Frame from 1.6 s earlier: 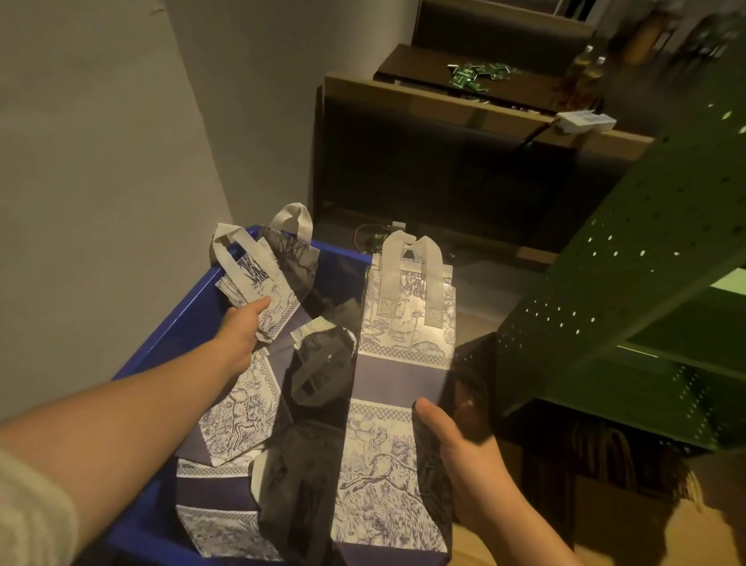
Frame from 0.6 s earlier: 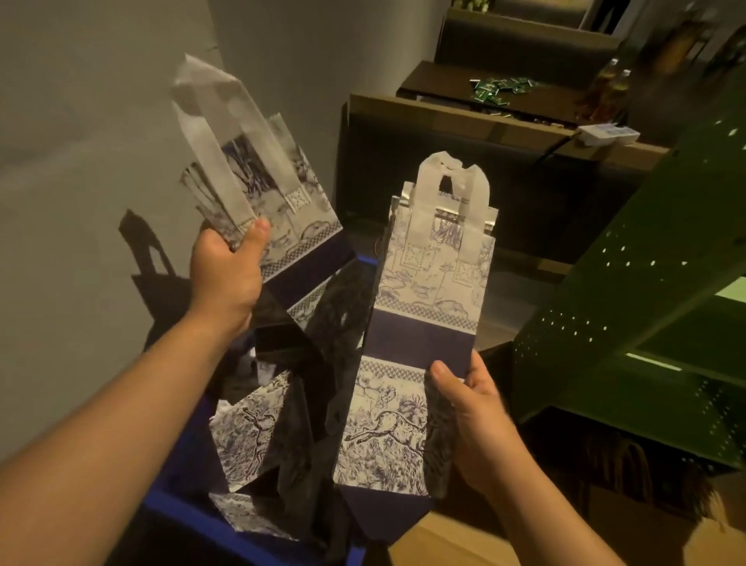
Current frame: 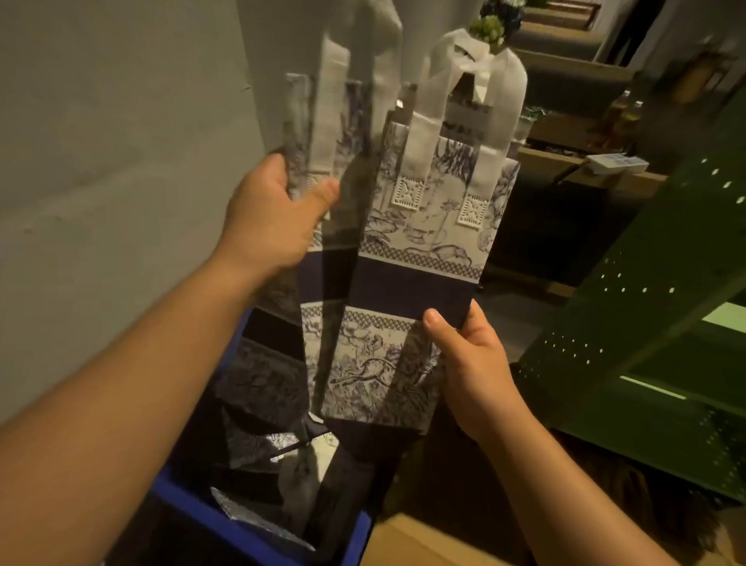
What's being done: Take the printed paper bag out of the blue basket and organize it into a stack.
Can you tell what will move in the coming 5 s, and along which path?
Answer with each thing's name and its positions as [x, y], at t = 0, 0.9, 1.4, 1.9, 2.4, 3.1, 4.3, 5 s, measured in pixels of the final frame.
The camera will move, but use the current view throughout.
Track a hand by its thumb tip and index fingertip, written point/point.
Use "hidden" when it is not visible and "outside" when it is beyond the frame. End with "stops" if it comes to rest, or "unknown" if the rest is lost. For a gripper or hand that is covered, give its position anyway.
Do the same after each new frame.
stack of navy and white printed bags: [410, 292] [431, 348] [408, 363] [393, 382] [396, 389] [402, 416] [428, 419] [435, 436]
small bunch of printed bags: [332, 263] [329, 370] [342, 352] hidden hidden hidden hidden hidden
small bunch of printed bags: [300, 389] [300, 389] [300, 389] [300, 389] [300, 389] [300, 389] [299, 398] [307, 408]
left hand: [331, 178]/[321, 175] [338, 312]/[353, 319] [345, 279]/[357, 293] [357, 317]/[350, 301] [376, 329]/[360, 316] [313, 306]/[321, 302] [309, 394]/[292, 370] [300, 429]/[288, 376]
right hand: [425, 317]/[426, 289] [443, 354]/[461, 335] [428, 363]/[430, 339] [406, 371]/[411, 345] [414, 384]/[411, 360] [412, 410]/[411, 383] [441, 409]/[445, 393] [447, 422]/[451, 422]

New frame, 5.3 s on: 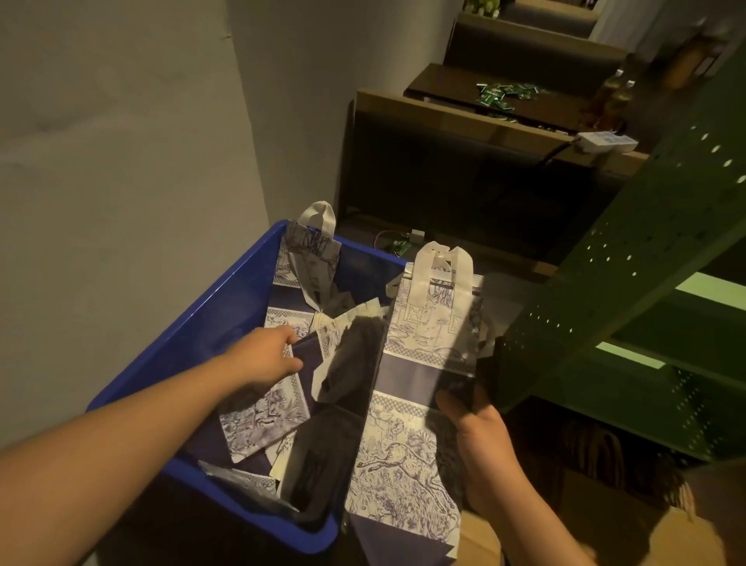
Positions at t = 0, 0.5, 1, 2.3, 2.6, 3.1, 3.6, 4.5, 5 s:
stack of navy and white printed bags: [420, 399] [427, 359] [403, 366] [414, 383] [418, 377] [428, 387] [421, 385] [416, 392] [430, 347]
small bunch of printed bags: [301, 371] [315, 341] [330, 355] hidden hidden hidden hidden hidden hidden
printed bag with folded handle: [300, 296] [300, 296] [300, 296] [300, 296] [300, 296] [302, 296] [307, 237] [272, 372] [319, 301]
small bunch of printed bags: [241, 446] [241, 446] [241, 446] [241, 446] [241, 446] [241, 446] [241, 446] [247, 461] [265, 427]
left hand: [299, 360]/[292, 344] [301, 309]/[291, 305] [339, 340]/[345, 333] [304, 334]/[308, 337] [282, 332]/[275, 336] [288, 317]/[275, 318] [280, 265]/[277, 264] [249, 385]/[236, 346] [288, 313]/[229, 222]
right hand: [431, 390]/[431, 388] [446, 358]/[433, 347] [423, 354]/[429, 329] [430, 372]/[423, 364] [434, 367]/[431, 367] [439, 369]/[443, 365] [437, 368]/[441, 360] [434, 380]/[438, 382] [456, 341]/[439, 318]

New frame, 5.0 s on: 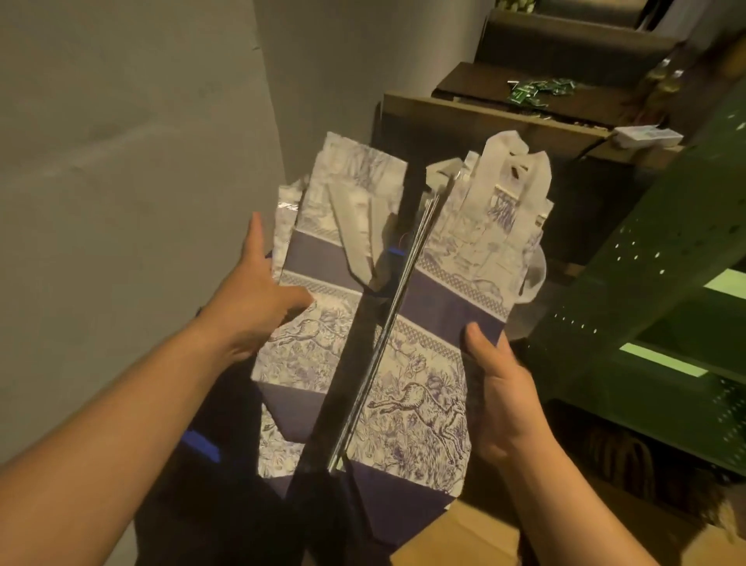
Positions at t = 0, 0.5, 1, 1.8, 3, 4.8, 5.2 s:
stack of navy and white printed bags: [443, 338] [438, 340] [446, 360] [430, 384] [452, 386] [461, 396] [457, 394]
printed bag with folded handle: [326, 280] [377, 308] [371, 352] hidden hidden hidden hidden
small bunch of printed bags: [282, 403] [318, 466] [350, 381] hidden hidden hidden hidden
navy and white printed bag: [347, 385] [347, 385] [347, 385] [347, 385] [347, 385] [331, 369] [329, 329]
left hand: [308, 302]/[256, 218] [379, 333]/[394, 306] [353, 282]/[369, 281] [391, 290]/[372, 289] [328, 384]/[323, 392] [309, 366]/[309, 369] [322, 301]/[304, 338]
right hand: [468, 331]/[454, 311] [463, 332]/[453, 327] [463, 352]/[452, 359] [435, 378]/[435, 361] [456, 365]/[457, 370] [475, 376]/[469, 387] [471, 371]/[467, 383]

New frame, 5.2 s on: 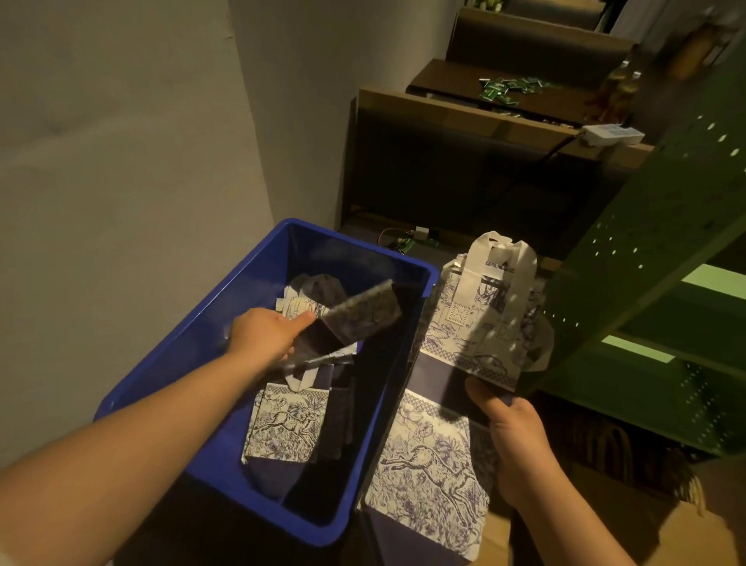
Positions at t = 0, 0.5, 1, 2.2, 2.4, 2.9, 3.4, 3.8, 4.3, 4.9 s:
stack of navy and white printed bags: [451, 397] [449, 398] [450, 403] [447, 400] [452, 399] [446, 359] [419, 344] [424, 372] [425, 378] [442, 384]
navy and white printed bag: [317, 336] [322, 341] [327, 335] [326, 387] [332, 384] [328, 317] [344, 324] hidden hidden hidden
left hand: [308, 306]/[290, 345] [283, 347]/[295, 375] [288, 352]/[285, 356] [320, 381]/[308, 381] [326, 378]/[310, 365] [310, 293]/[306, 286] [340, 292]/[359, 277] [427, 328]/[394, 300] [410, 326]/[409, 323] [297, 365]/[269, 364]
right hand: [466, 375]/[460, 385] [454, 371]/[457, 394] [460, 383]/[454, 395] [461, 383]/[452, 388] [467, 381]/[456, 382] [462, 342]/[448, 329] [436, 321]/[446, 300] [431, 343]/[439, 327] [436, 354]/[437, 346] [454, 354]/[461, 350]

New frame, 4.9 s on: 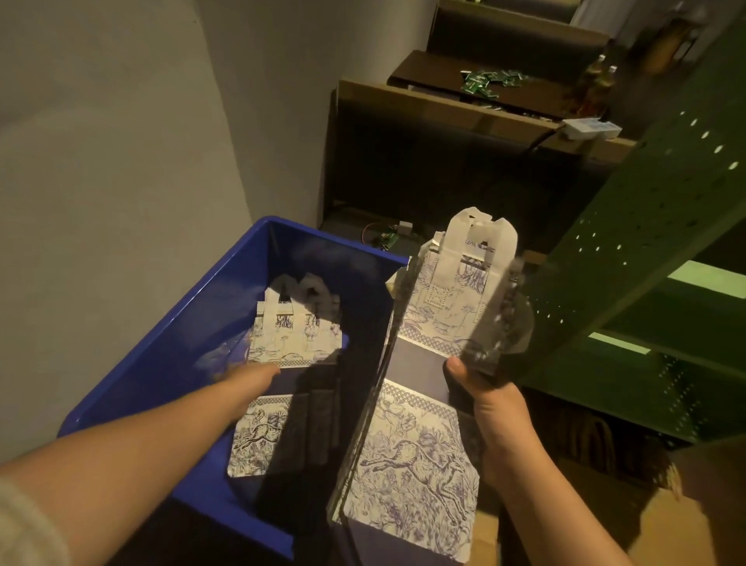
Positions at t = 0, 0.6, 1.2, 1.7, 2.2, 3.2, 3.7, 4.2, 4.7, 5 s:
stack of navy and white printed bags: [429, 387] [424, 389] [422, 390] [417, 387] [427, 388] [415, 360] [423, 385] [428, 380] [430, 387] [430, 390]
small bunch of printed bags: [280, 380] [304, 375] [305, 372] [312, 373] [317, 363] [350, 349] hidden hidden hidden hidden
left hand: [280, 369]/[251, 368] [298, 371]/[297, 381] [287, 373]/[279, 371] [298, 376]/[297, 374] [305, 358]/[296, 330] [346, 294]/[354, 300] [429, 329]/[390, 315] [360, 292]/[378, 315] [306, 386]/[251, 381] [297, 409]/[261, 382]
right hand: [441, 358]/[448, 351] [441, 363]/[448, 353] [439, 364]/[445, 355] [434, 364]/[437, 359] [444, 367]/[442, 364] [430, 332]/[442, 300] [430, 353]/[433, 338] [440, 353]/[443, 342] [446, 360]/[448, 356] [448, 366]/[447, 365]

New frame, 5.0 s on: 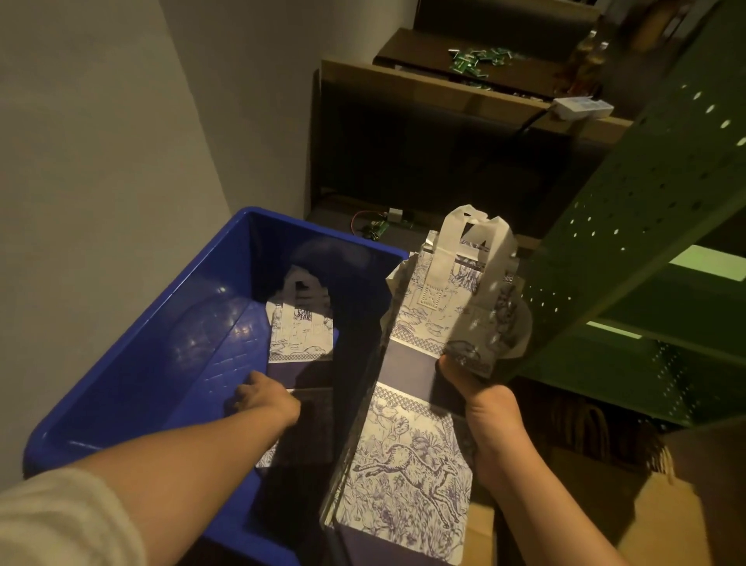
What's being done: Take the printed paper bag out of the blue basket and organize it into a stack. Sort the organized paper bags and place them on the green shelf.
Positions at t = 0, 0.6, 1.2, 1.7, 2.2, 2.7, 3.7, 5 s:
stack of navy and white printed bags: [424, 387] [424, 393] [425, 380] [425, 341] [502, 416] [618, 483] outside outside
small bunch of printed bags: [300, 376] [306, 371] [328, 398] [325, 425] hidden hidden hidden hidden
left hand: [288, 407]/[249, 381] [316, 387]/[281, 376] [308, 350]/[305, 332] [321, 325]/[344, 297] [531, 423]/[461, 367] [629, 475]/[564, 453] outside outside
right hand: [442, 362]/[442, 360] [443, 364]/[439, 368] [444, 360]/[438, 351] [437, 310]/[437, 298] [516, 372]/[529, 335] [645, 486]/[644, 436] outside outside

